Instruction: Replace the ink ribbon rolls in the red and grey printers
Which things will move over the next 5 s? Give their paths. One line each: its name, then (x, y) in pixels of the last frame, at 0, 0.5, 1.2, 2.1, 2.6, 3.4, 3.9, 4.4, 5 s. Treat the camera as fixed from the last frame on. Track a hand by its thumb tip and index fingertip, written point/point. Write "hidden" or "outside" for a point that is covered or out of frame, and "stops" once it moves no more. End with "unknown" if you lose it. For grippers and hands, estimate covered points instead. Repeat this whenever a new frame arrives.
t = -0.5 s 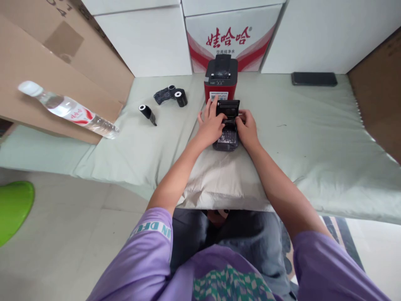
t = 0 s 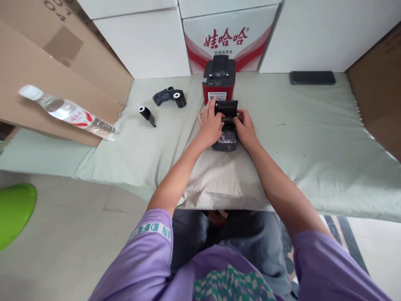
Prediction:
black ink ribbon roll: (227, 123) (210, 102) (163, 102) (169, 103) stops
black ink ribbon roll: (179, 100) (179, 100) (179, 100) (215, 94) (226, 117) (224, 118) hidden hidden hidden
left hand: (222, 124)/(227, 119) (210, 104)/(210, 98) (169, 104)/(168, 99) (221, 108)/(211, 98) (225, 128)/(222, 122) (227, 124)/(220, 123) (221, 120)/(222, 113) (222, 127)/(222, 117) (220, 134)/(222, 127)
right hand: (232, 115)/(234, 112) (233, 116)/(234, 113) (231, 113)/(233, 112) (232, 115)/(233, 113) (232, 114)/(233, 111) (238, 109)/(232, 103) (230, 122)/(228, 113) (231, 125)/(230, 115) (231, 141)/(227, 115)

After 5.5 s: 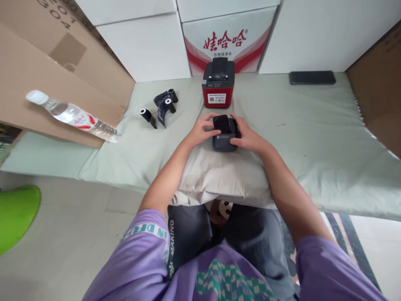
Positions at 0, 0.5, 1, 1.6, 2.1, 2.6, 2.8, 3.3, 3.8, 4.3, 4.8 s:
left hand: (222, 133)/(218, 132) (216, 133)/(223, 118) (215, 133)/(220, 115) stops
right hand: (230, 143)/(227, 114) (230, 142)/(228, 113) (231, 142)/(232, 108) (230, 140)/(233, 108) (228, 138)/(232, 108) (227, 137)/(233, 106) (227, 137)/(233, 106) (227, 137)/(231, 106) (232, 117)/(225, 109) (227, 121)/(223, 118) (226, 123)/(223, 118)

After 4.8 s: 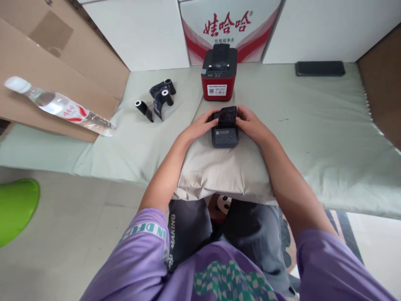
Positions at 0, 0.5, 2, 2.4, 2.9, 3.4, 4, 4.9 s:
grey portable printer: (225, 133) (225, 132) (262, 85) stops
red printer with black lid: (219, 74) (219, 74) (219, 74) (219, 79) (223, 114) stops
left hand: (221, 118)/(224, 111) (212, 106)/(216, 105) (209, 66)/(212, 64) (207, 81)/(209, 64) (212, 119)/(209, 100) (207, 109)/(208, 86) (209, 115)/(205, 86) (209, 115)/(211, 88)
right hand: (227, 116)/(223, 110) (228, 134)/(237, 115) (216, 78)/(232, 66) (215, 98)/(237, 70) (220, 133)/(241, 108) (255, 95)/(256, 90) (248, 95)/(244, 95) (250, 92)/(242, 96)

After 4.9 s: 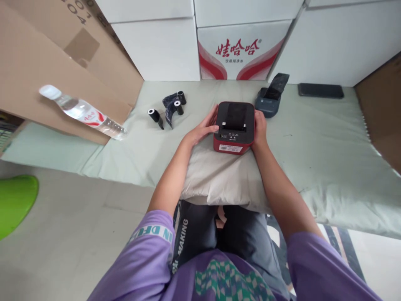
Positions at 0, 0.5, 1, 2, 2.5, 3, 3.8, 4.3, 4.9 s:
black ink ribbon roll: hidden (235, 117) (235, 117) (235, 118) (229, 110) (199, 89) (189, 104) (194, 113) (195, 116)
left hand: (219, 128)/(220, 103) (220, 129)/(222, 104) (217, 122)/(223, 107) (219, 126)/(223, 122) (238, 118)/(234, 108) (203, 94)/(196, 85) (196, 109)/(191, 105) (196, 118)/(197, 107) (197, 118)/(198, 109)

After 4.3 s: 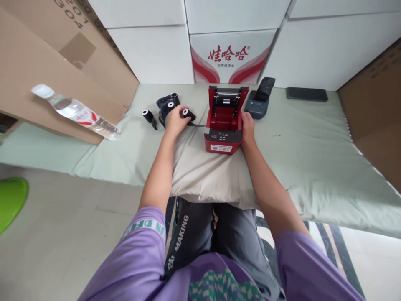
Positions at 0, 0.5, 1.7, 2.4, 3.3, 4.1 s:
black ink ribbon roll: (171, 107) (171, 107) (171, 107) (178, 88) (223, 123) (223, 126)
black ink ribbon roll: (187, 115) (187, 117) (146, 104) stops
left hand: (189, 119)/(190, 109) (190, 119)/(190, 110) (149, 97)/(145, 89) (177, 88)/(176, 91) (215, 122)/(221, 122) (218, 125)/(218, 125)

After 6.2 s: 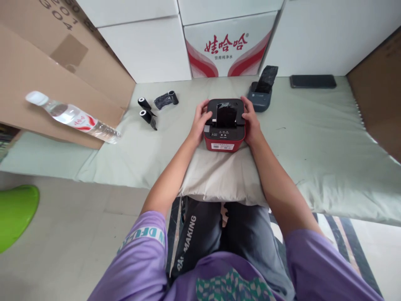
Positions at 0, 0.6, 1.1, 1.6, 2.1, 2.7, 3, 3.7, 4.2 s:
grey portable printer: (259, 97) (259, 97) (259, 97) (259, 97) (259, 97) (256, 103) (234, 129) (225, 133) (225, 133)
red printer with black lid: (224, 126) (224, 126) (223, 117) (221, 83) (219, 87) stops
right hand: (242, 108)/(237, 97) (240, 112)/(237, 100) (214, 140)/(235, 104) (215, 96)/(230, 71) (233, 76)/(251, 57) (246, 111)/(278, 86) (223, 140)/(257, 111) (247, 104)/(246, 104) (250, 105)/(238, 109)

